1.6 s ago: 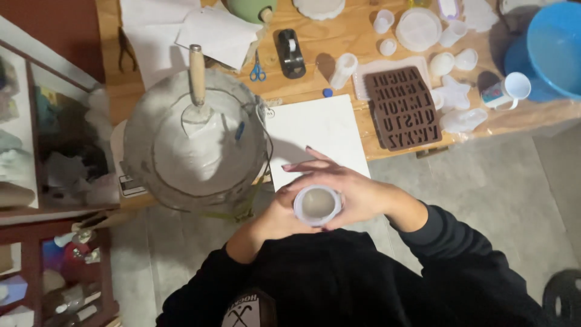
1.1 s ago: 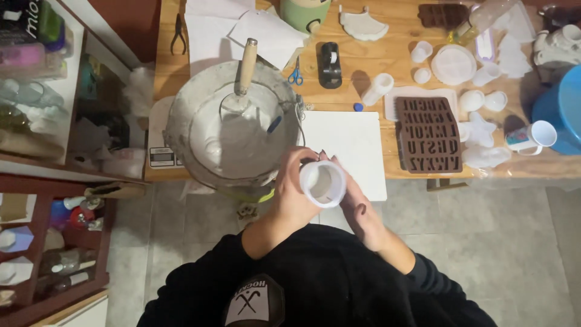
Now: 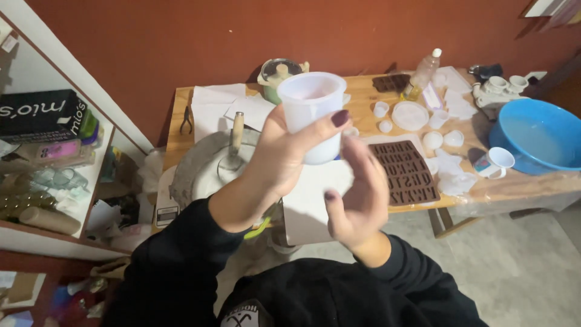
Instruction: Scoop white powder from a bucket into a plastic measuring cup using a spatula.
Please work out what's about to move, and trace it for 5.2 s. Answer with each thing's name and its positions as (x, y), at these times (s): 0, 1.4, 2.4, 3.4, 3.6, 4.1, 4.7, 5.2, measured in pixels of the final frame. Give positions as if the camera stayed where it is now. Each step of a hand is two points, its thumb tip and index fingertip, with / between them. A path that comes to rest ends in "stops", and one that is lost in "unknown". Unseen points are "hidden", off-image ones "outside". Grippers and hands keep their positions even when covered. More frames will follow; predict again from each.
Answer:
translucent plastic cup: (313, 116) (339, 83) (185, 157) (198, 152) (212, 151) (222, 149) (217, 143) (223, 147)
blue-handled spoon (spatula): hidden hidden hidden (260, 165) (268, 152) (217, 119) (214, 119) (211, 120)
left hand: (337, 120)/(339, 99) (371, 107)/(381, 70) (201, 157)/(187, 144) (211, 157)/(200, 142) (220, 160)/(212, 143) (228, 161)/(225, 138) stops
right hand: (327, 189)/(369, 146) (330, 160)/(350, 135) (276, 166)/(278, 168) (269, 165)/(268, 161) (279, 150)/(278, 146) (219, 110)/(227, 105) (183, 130)/(188, 126) (213, 116)/(219, 114)

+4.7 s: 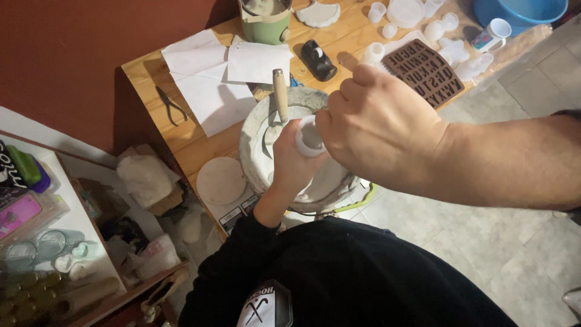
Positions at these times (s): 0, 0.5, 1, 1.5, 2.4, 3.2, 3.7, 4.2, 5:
translucent plastic cup: (310, 137) (315, 139) (300, 137) (266, 148) (260, 147) (262, 148) (261, 150) (262, 151) (264, 139)
blue-handled spoon (spatula): (344, 109) (343, 111) (351, 111) (335, 135) (318, 163) hidden hidden hidden (345, 139)
left hand: (334, 149)/(313, 125) (328, 149)/(311, 124) (317, 147)/(299, 124) (282, 152)/(263, 137) (277, 148)/(256, 137) (279, 149)/(256, 138) (278, 150)/(257, 140) (279, 151)/(258, 142) (281, 145)/(264, 131)
right hand: (346, 140)/(353, 132) (371, 106)/(383, 100) (389, 103)/(382, 106) (322, 130)/(318, 126) (327, 156)/(327, 155) (333, 158)/(326, 150) (336, 159)/(335, 158) (333, 148)/(330, 146) (372, 137)/(362, 133)

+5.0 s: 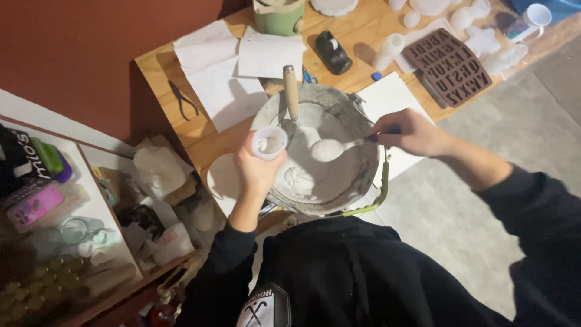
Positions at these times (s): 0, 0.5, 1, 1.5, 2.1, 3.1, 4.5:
translucent plastic cup: (269, 143) (308, 139) (309, 133) (317, 130) (317, 128) (276, 157) (345, 124)
blue-handled spoon (spatula): (352, 144) (366, 114) (359, 140) (370, 135) (377, 107) (322, 161) (396, 94)
left hand: (285, 149)/(269, 134) (323, 149)/(305, 125) (333, 143)/(314, 119) (340, 143)/(323, 116) (339, 142)/(316, 115) (294, 159)/(274, 145) (369, 146)/(359, 115)
right hand: (380, 142)/(370, 138) (415, 116)/(405, 102) (409, 148)/(402, 146) (416, 146)/(420, 149) (427, 123)/(410, 123) (325, 166)/(324, 161) (464, 84)/(496, 79)

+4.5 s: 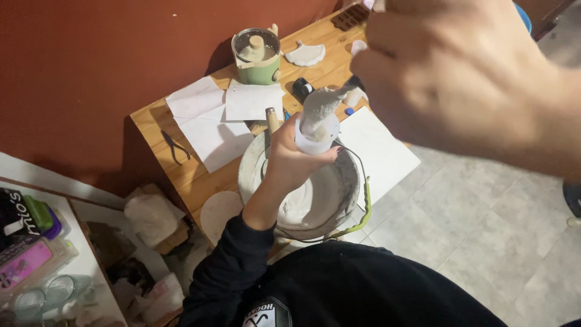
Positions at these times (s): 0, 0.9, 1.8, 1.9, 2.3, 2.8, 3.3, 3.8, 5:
translucent plastic cup: (316, 134) (310, 126) (308, 133) (305, 136) (282, 154) (256, 184) (257, 182) (257, 173) (308, 158)
blue-handled spoon (spatula): (338, 94) (337, 117) (349, 110) (352, 101) (339, 120) (297, 160) (304, 186) (329, 163) (327, 150)
left hand: (338, 150)/(326, 126) (332, 144)/(323, 114) (328, 149)/(314, 122) (323, 148)/(307, 119) (301, 162)/(282, 143) (273, 183)/(252, 173) (274, 180)/(255, 172) (275, 176)/(257, 167) (328, 173)/(314, 145)
right hand: (381, 83)/(399, 76) (404, 120)/(372, 104) (392, 100)/(386, 90) (391, 98)/(385, 83) (372, 117)/(364, 116) (310, 157)/(308, 155) (306, 189)/(305, 186) (345, 156)/(339, 151) (377, 155)/(347, 138)

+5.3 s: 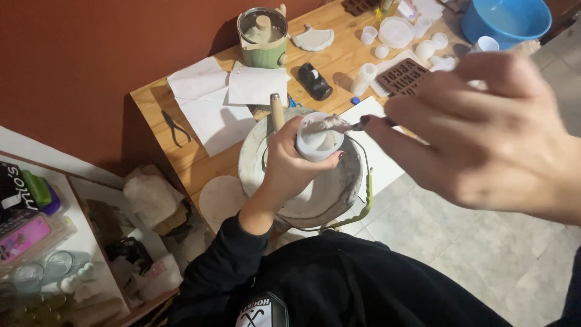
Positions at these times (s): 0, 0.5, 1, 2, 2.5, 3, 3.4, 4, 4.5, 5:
translucent plastic cup: (320, 137) (313, 137) (286, 144) (255, 165) (279, 151) (308, 144) (311, 142) (311, 143) (267, 163) (266, 171)
blue-handled spoon (spatula): (349, 126) (359, 106) (356, 109) (305, 178) (351, 116) (342, 118) (339, 138) (353, 129) (340, 112) (306, 172)
left hand: (341, 153)/(327, 124) (333, 151)/(318, 125) (309, 155)/(294, 135) (275, 164)/(259, 157) (298, 161)/(282, 144) (328, 160)/(314, 133) (333, 162)/(318, 133) (332, 161)/(316, 130) (290, 167)/(271, 154) (283, 172)/(266, 163)
right hand: (403, 139)/(371, 120) (405, 97)/(404, 85) (391, 107)/(381, 103) (317, 170)/(314, 166) (377, 105)/(370, 94) (378, 116)/(374, 106) (385, 145)/(370, 136) (402, 144)/(398, 136) (364, 107)/(363, 96) (308, 175)/(309, 172)

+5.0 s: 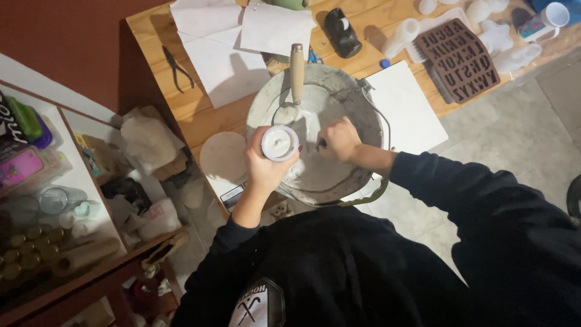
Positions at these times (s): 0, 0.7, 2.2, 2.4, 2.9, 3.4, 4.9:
translucent plastic cup: (280, 144) (284, 126) (316, 122) (306, 127) (383, 145) (414, 126) (380, 110)
blue-handled spoon (spatula): (320, 144) (392, 110) (413, 65) (354, 114) (337, 126) (324, 136) (324, 136)
left hand: (298, 147)/(281, 134) (306, 137)/(288, 116) (341, 141)/(324, 115) (333, 142)/(313, 113) (422, 150)/(398, 125) (433, 124)/(419, 112) (336, 179)/(355, 169)
right hand: (323, 148)/(324, 144) (429, 103)/(421, 86) (452, 71)/(449, 56) (357, 119)/(353, 111) (403, 119)/(401, 102) (427, 135)/(432, 111) (447, 113)/(424, 128)

